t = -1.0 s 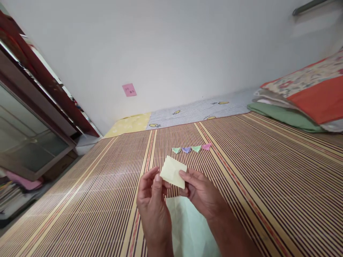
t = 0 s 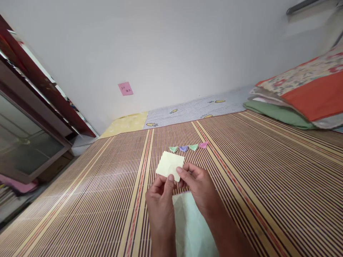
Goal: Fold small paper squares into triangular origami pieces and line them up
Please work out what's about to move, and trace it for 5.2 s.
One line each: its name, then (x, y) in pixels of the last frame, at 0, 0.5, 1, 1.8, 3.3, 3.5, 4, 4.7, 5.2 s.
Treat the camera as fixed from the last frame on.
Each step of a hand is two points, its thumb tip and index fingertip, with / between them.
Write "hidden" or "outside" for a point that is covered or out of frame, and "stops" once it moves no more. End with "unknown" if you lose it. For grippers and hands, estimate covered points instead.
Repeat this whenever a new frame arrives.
pale yellow origami paper: (170, 166) (168, 164) (168, 163) (170, 167) (185, 173) (187, 177) (185, 175) (185, 179) (178, 174)
left hand: (174, 174)/(176, 186) (173, 175)/(168, 179) (172, 175)/(165, 175) (178, 175)/(173, 177) (190, 180)/(189, 177) (190, 181)/(190, 182) (180, 177)/(180, 185) (178, 175)/(178, 184) (173, 175)/(170, 179)
right hand: (175, 167)/(181, 178) (175, 169)/(179, 182) (174, 172)/(179, 182) (189, 159)/(184, 164) (184, 176)/(186, 175) (187, 170)/(192, 176) (190, 170)/(190, 168) (186, 172)/(193, 180) (187, 168)/(188, 173)

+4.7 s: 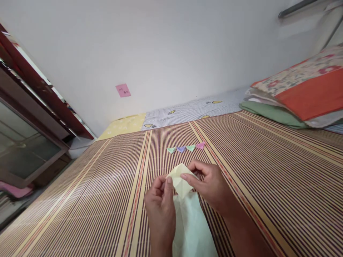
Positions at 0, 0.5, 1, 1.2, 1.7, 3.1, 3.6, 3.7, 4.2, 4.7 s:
pale yellow origami paper: (181, 180) (174, 175) (178, 169) (182, 169) (184, 183) (173, 179) (172, 179) (172, 180) (174, 183) (176, 186)
left hand: (174, 176)/(175, 185) (170, 176)/(167, 180) (178, 178)/(174, 182) (181, 178)/(176, 181) (178, 187)/(180, 188) (170, 190)/(169, 175) (175, 187)/(171, 178) (173, 183)/(171, 178) (175, 180)/(175, 180) (176, 181)/(176, 184)
right hand: (182, 173)/(189, 181) (183, 169)/(185, 174) (182, 170)/(182, 169) (180, 171)/(178, 170) (182, 185)/(185, 189) (184, 177)/(180, 173) (182, 172)/(182, 176) (181, 174)/(181, 178) (180, 174)/(184, 182) (179, 178)/(185, 186)

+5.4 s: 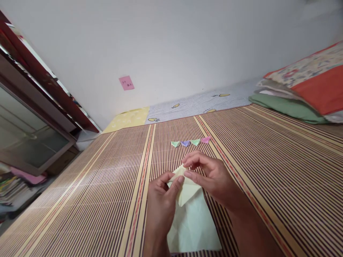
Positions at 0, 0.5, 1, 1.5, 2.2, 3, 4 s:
pale yellow origami paper: (185, 185) (185, 186) (186, 186) (185, 183) (184, 185) (185, 187) (176, 180)
left hand: (186, 178)/(182, 185) (186, 179)/(184, 187) (188, 180)/(186, 187) (187, 178)/(182, 181) (186, 175)/(178, 181) (188, 179)/(182, 177) (176, 172)/(173, 176)
right hand: (186, 172)/(185, 169) (187, 172)/(188, 174) (186, 173)/(188, 176) (187, 169)/(190, 175) (186, 170)/(192, 176) (185, 170)/(189, 165) (182, 171)/(182, 176)

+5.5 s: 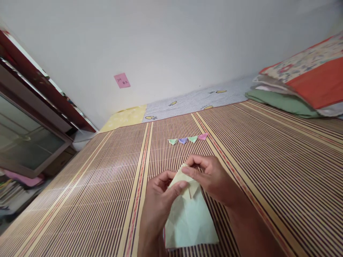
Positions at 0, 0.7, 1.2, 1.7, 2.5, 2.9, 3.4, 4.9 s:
pale yellow origami paper: (186, 181) (176, 173) (172, 167) (179, 165) (166, 178) (163, 172) (170, 171) (174, 177)
left hand: (185, 179)/(183, 184) (178, 171)/(177, 169) (172, 169)/(170, 170) (176, 170)/(172, 165) (151, 167)/(164, 170) (154, 168)/(159, 166) (169, 173)/(170, 170) (175, 172)/(176, 174)
right hand: (182, 168)/(186, 176) (180, 166)/(183, 169) (185, 163)/(183, 156) (181, 165)/(184, 172) (171, 174)/(168, 179) (170, 174)/(164, 177) (173, 173)/(176, 177) (177, 169)/(181, 175)

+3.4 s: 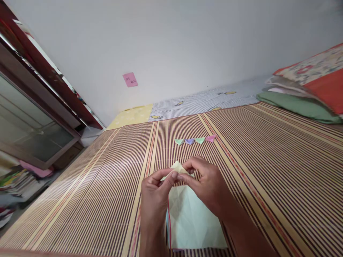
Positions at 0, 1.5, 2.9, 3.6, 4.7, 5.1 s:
pale yellow origami paper: (177, 171) (182, 176) (184, 177) (186, 179) (183, 181) (177, 169)
left hand: (177, 172)/(178, 169) (183, 172)/(183, 174) (187, 172)/(179, 180) (186, 171)/(175, 171) (191, 178)/(186, 186) (178, 170)/(176, 174)
right hand: (180, 173)/(184, 177) (185, 169)/(189, 175) (187, 169)/(192, 175) (186, 168)/(186, 170) (184, 172)/(185, 171) (177, 172)/(180, 173)

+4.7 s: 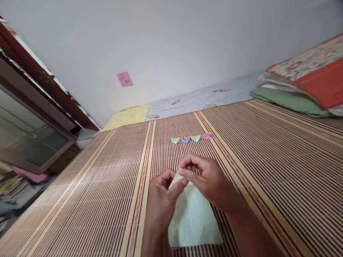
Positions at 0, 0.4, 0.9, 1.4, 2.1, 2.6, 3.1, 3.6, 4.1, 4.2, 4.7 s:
pale yellow origami paper: (178, 180) (172, 169) (174, 170) (180, 179) (191, 172) (179, 184) (174, 169) (175, 172) (175, 168) stops
left hand: (186, 177)/(182, 185) (173, 170)/(172, 174) (176, 171)/(175, 171) (189, 174)/(187, 185) (179, 173)/(187, 178) (191, 181)/(189, 189) (177, 171)/(176, 171) (176, 169)/(173, 168) (172, 165)/(172, 164) (173, 164)/(174, 164) (171, 164)/(176, 162)
right hand: (179, 171)/(180, 170) (172, 172)/(175, 172) (183, 162)/(189, 173) (182, 171)/(183, 175) (190, 162)/(194, 169) (179, 174)/(184, 181) (176, 173)/(181, 177) (200, 151)/(200, 159) (180, 171)/(182, 171) (182, 170)/(182, 171) (181, 168)/(172, 168)

